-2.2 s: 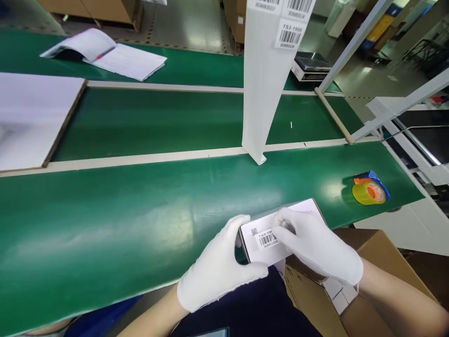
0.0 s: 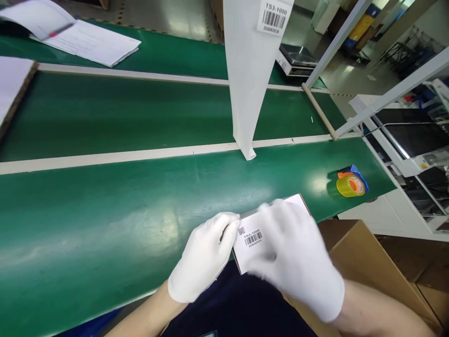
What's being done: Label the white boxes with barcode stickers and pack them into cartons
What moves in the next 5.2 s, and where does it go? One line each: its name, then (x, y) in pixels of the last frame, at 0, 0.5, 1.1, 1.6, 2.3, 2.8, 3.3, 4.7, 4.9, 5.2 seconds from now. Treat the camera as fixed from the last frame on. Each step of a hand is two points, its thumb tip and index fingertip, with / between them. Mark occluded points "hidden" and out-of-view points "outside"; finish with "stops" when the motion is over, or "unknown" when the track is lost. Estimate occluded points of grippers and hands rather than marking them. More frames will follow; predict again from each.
white box: (272, 234) (287, 249) hidden hidden hidden hidden (264, 291) hidden (266, 233) (270, 255)
white box: hidden hidden hidden outside outside outside (136, 253) (245, 225) (258, 221) (264, 217)
barcode sticker: (253, 239) (250, 235) hidden hidden hidden (244, 238) (237, 249) hidden hidden (251, 264)
barcode sticker: (274, 17) (274, 17) (274, 17) (296, 12) (302, 18) (313, 151) (285, 183) hidden (292, 164) (286, 189)
long strip of barcode labels: (251, 70) (251, 70) (251, 70) (279, 26) outside hidden hidden hidden hidden hidden
left hand: (234, 221)/(240, 227) (248, 234)/(243, 220) (252, 18)/outside outside outside (105, 82)/(70, 2) (122, 205)/(135, 196) (225, 216)/(224, 205) (233, 219)/(221, 195) (238, 231)/(221, 196)
right hand: (248, 254)/(256, 220) (312, 215)/(300, 190) (299, 29)/(297, 24) (316, 5)/outside (329, 11)/outside (310, 187)/(314, 162) (279, 221)/(284, 191) unknown

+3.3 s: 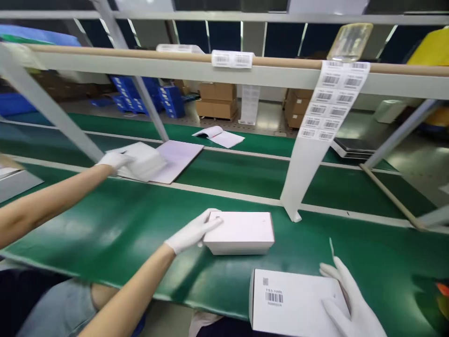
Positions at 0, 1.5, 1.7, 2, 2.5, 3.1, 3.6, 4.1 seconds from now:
white box: (298, 303) hidden (306, 289) (308, 315) stops
white box: (240, 232) (290, 250) (300, 255) (305, 247) (295, 239) (292, 237) stops
barcode sticker: (274, 297) hidden hidden (287, 310) stops
barcode sticker: (332, 247) hidden (340, 229) (329, 246) (286, 254) (282, 255) stops
left hand: (223, 215)/(223, 215) (270, 254)/(271, 246) (276, 260)/(270, 237) (279, 272)/(270, 236) (275, 277)/(272, 240) (275, 282)/(272, 239) (276, 281)/(272, 238) (276, 273)/(275, 238)

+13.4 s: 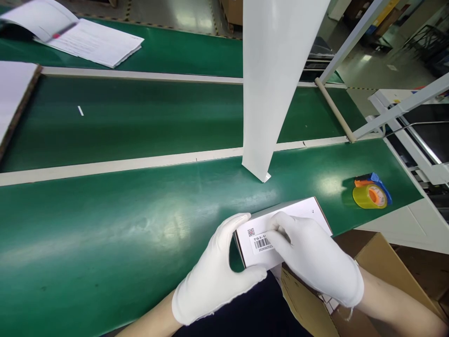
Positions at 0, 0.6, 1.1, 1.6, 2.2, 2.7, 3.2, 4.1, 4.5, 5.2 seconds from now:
white box: (283, 234) (282, 234) (285, 239) hidden hidden hidden outside (262, 296) stops
white box: hidden hidden hidden hidden hidden hidden outside (250, 229) (254, 230) (257, 231)
barcode sticker: (262, 242) (262, 243) (263, 244) (265, 253) (265, 253) (265, 253) (256, 271) (239, 306) stops
barcode sticker: outside outside outside outside outside (339, 126) (300, 174) (248, 238) (232, 243) (232, 243)
long strip of barcode labels: (272, 80) (272, 80) (272, 80) (272, 80) (281, 51) (287, 6) stops
left hand: (258, 268)/(245, 217) (256, 259)/(246, 216) (255, 237)/(252, 215) (229, 81)/(206, 17) outside (269, 58)/outside outside (232, 265)/(218, 214) (229, 272)/(225, 221) (230, 275)/(222, 217)
right hand: (276, 232)/(281, 245) (274, 237)/(278, 225) (259, 279)/(270, 229) (366, 117)/(351, 135) outside (371, 142)/(351, 125) unknown

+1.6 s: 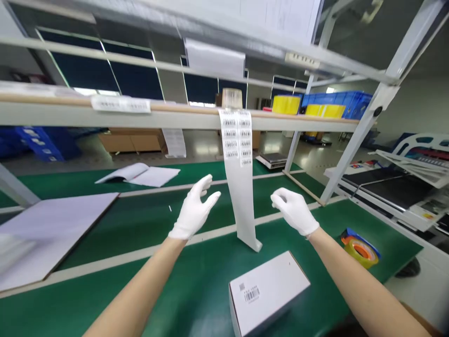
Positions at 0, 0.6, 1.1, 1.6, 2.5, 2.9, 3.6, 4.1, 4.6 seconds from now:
white box: (269, 292) (269, 292) (269, 292) (263, 322) outside outside outside outside outside
white box: hidden hidden hidden (99, 310) (244, 287) (247, 287) (250, 289) (250, 289) (246, 291)
barcode sticker: (252, 295) (252, 295) (252, 295) (247, 317) outside outside outside outside outside
barcode sticker: (246, 162) (249, 160) (268, 200) (259, 226) (239, 285) (228, 295) stops
left hand: (221, 195)/(215, 180) (243, 165)/(241, 153) (230, 191)/(222, 173) (102, 281)/(108, 268) (228, 320)/(219, 274) (226, 329)/(223, 278) (227, 334)/(222, 277) (226, 332)/(223, 278) (215, 285)/(221, 277)
right hand: (273, 196)/(275, 203) (256, 159)/(252, 156) (278, 205)/(272, 199) unknown

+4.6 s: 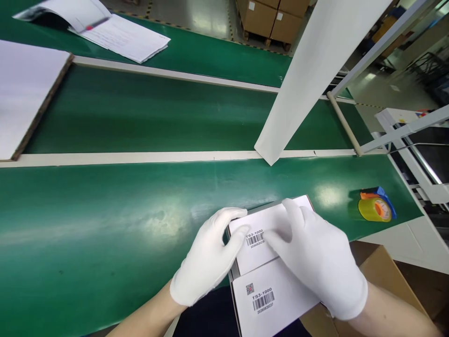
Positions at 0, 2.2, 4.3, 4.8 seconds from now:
white box: (279, 294) outside outside outside
white box: (272, 234) outside outside outside
barcode sticker: (263, 301) outside outside outside
barcode sticker: (255, 239) outside outside outside
left hand: (241, 226)/(246, 216) outside unknown
right hand: (267, 237)/(273, 215) outside (338, 313)/(332, 320) (332, 304)/(329, 313)

